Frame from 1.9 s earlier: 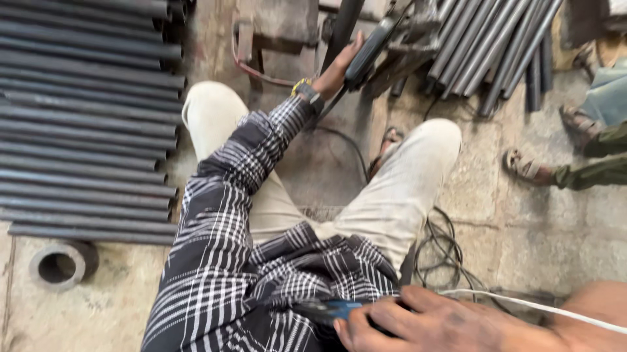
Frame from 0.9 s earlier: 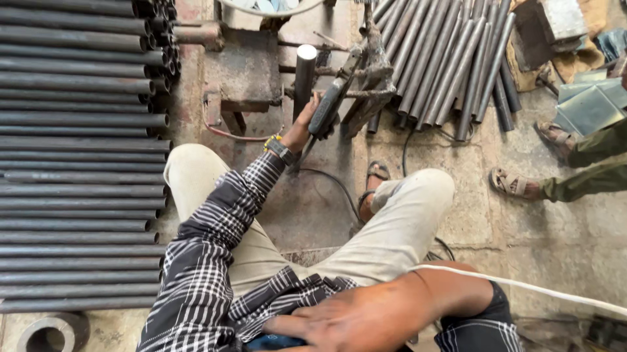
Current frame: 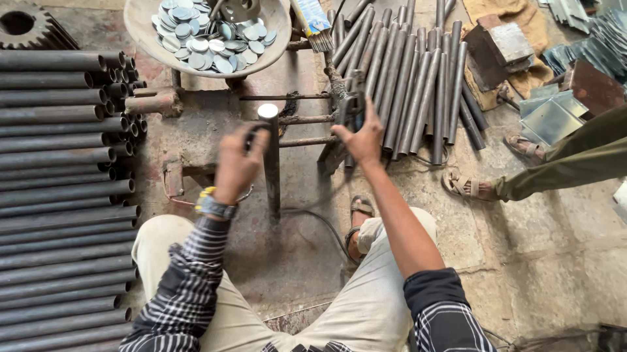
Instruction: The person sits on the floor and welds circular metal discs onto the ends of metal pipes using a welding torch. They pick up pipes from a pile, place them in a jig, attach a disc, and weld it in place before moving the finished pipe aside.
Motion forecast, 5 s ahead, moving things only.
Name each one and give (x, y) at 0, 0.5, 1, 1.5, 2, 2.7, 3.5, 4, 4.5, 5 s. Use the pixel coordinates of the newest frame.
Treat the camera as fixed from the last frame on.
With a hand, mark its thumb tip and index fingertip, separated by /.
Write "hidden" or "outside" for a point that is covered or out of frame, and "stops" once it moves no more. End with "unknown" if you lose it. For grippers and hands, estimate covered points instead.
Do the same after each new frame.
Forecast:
black welding electrode holder: (353, 106) (349, 116) (328, 140) (307, 152) (304, 153) (308, 152) (303, 151) (318, 146) (309, 150) (291, 147)
steel pipe with disc cap: (271, 159) (271, 159) (271, 159) (271, 159) (271, 159) (271, 159) (271, 159) (266, 161) (264, 164) (258, 162)
left hand: (263, 134)/(263, 129) (191, 108)/(192, 104) (195, 111)/(193, 105) (185, 111)/(187, 106) (188, 110)/(187, 104) (198, 113)/(197, 107) (194, 118)/(194, 112) (272, 186)/(254, 171) (278, 175)/(257, 164) (271, 173)/(250, 160)
right hand: (335, 130)/(360, 104) (335, 134)/(359, 107) (305, 158)/(340, 126) (278, 178)/(314, 140) (277, 180)/(310, 142) (283, 176)/(315, 139) (281, 179)/(308, 142) (292, 164)/(330, 136) (283, 171)/(315, 138) (268, 174)/(296, 136)

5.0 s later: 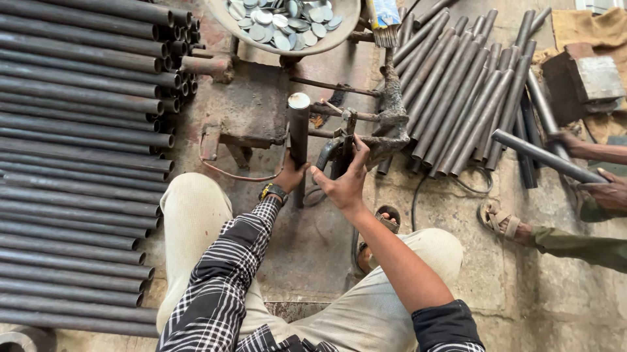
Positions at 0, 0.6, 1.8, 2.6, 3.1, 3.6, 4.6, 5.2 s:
black welding electrode holder: (343, 145) (334, 148) (334, 146) (414, 162) (504, 190) (543, 214) outside outside
steel pipe with disc cap: (299, 151) (300, 150) (303, 147) (297, 155) (289, 149) (314, 163) (410, 150) (459, 142)
left hand: (309, 164)/(291, 147) (299, 174)/(288, 164) (292, 175)/(282, 171) (280, 165)/(274, 153) (300, 151)/(281, 137) (320, 170)/(307, 152) (411, 169)/(408, 153) (467, 138)/(466, 110)
right hand: (313, 167)/(351, 134) (304, 168)/(344, 135) (307, 167)/(343, 135) (395, 162)/(446, 149) (481, 185)/(526, 189) (532, 204)/(581, 233) outside outside

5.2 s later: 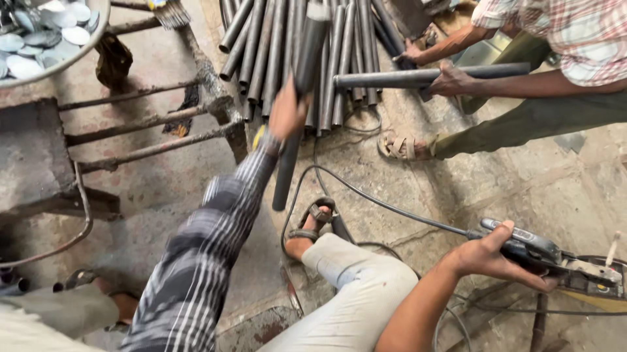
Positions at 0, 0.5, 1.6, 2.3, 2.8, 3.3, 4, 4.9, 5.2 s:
black welding electrode holder: (544, 256) (528, 230) (239, 161) (237, 159) (238, 165) (238, 170) (304, 160) (293, 180) (284, 182)
dark steel pipe: hidden hidden outside outside outside outside outside (140, 218) (147, 204)
left hand: (306, 97)/(288, 68) (162, 55)/(147, 24) outside (26, 339)/(41, 343) (20, 308)/(45, 296) (8, 321)/(26, 328) outside (174, 226)/(141, 204) (176, 213)/(153, 201)
right hand: (509, 226)/(563, 265) (490, 209)/(548, 237) (238, 166)/(249, 145) (235, 167)/(232, 158) unknown

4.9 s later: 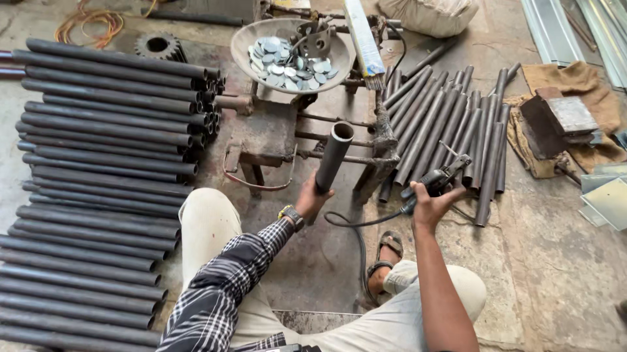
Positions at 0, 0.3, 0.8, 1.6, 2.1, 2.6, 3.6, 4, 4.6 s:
black welding electrode holder: (438, 181) (433, 179) (434, 178) (420, 166) (423, 169) (435, 170) (444, 168) stops
dark steel pipe: (326, 171) (319, 172) (314, 164) (315, 173) (316, 185) stops
left hand: (334, 191)/(321, 168) (326, 191)/(316, 176) (323, 180)/(309, 167) (326, 187)/(311, 175) (327, 236)/(326, 229) (281, 80)/(267, 72) (279, 83)/(267, 75) (282, 88)/(268, 78) (258, 60)/(257, 57)
right hand: (414, 183)/(470, 186) (415, 183)/(453, 173) (413, 183)/(446, 169) (401, 173)/(433, 157) (407, 174)/(436, 159) (424, 172)/(451, 161) (440, 170)/(457, 155) stops

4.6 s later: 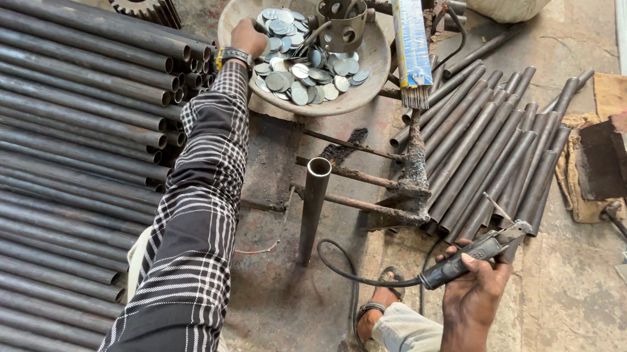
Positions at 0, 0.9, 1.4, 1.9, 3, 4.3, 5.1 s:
black welding electrode holder: (476, 253) (473, 253) (466, 257) (430, 248) (421, 249) (393, 254) (354, 237)
stack of metal discs: hidden (278, 63) (264, 45) (241, 137) (235, 176) hidden (218, 192)
shiny metal disc: hidden hidden hidden hidden hidden (270, 177) (305, 179)
left hand: (263, 35)/(263, 30) (273, 51)/(264, 47) (246, 22)/(266, 27) (253, 139)/(243, 130) (234, 184)/(246, 171) (264, 172)/(265, 163) (301, 189)/(298, 174)
right hand: (471, 259)/(498, 237) (469, 260)/(494, 235) (460, 260)/(484, 246) (423, 242)/(447, 236) (410, 247)/(437, 238) (376, 253)/(411, 235) (326, 252)/(367, 222)

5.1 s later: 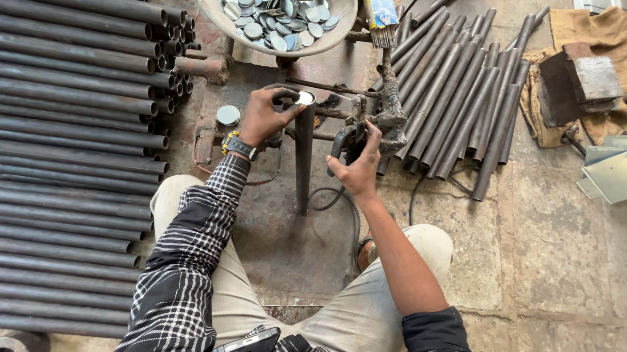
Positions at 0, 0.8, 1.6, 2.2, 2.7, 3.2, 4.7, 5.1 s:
black welding electrode holder: (353, 137) (345, 134) (341, 137) (339, 139) (340, 141) (342, 139) (337, 140) (353, 141)
left hand: (302, 106)/(297, 95) (305, 104)/(299, 94) (304, 105)/(299, 94) (303, 106)/(297, 96) (300, 106)/(294, 100) (301, 100)/(297, 93) (284, 93)/(285, 81) (315, 180)/(313, 175)
right hand: (330, 155)/(362, 122) (322, 156)/(355, 119) (318, 158)/(351, 128) (314, 161)/(346, 130) (316, 164)/(345, 133) (317, 160)/(352, 131) (314, 161)/(344, 134) (323, 153)/(368, 129)

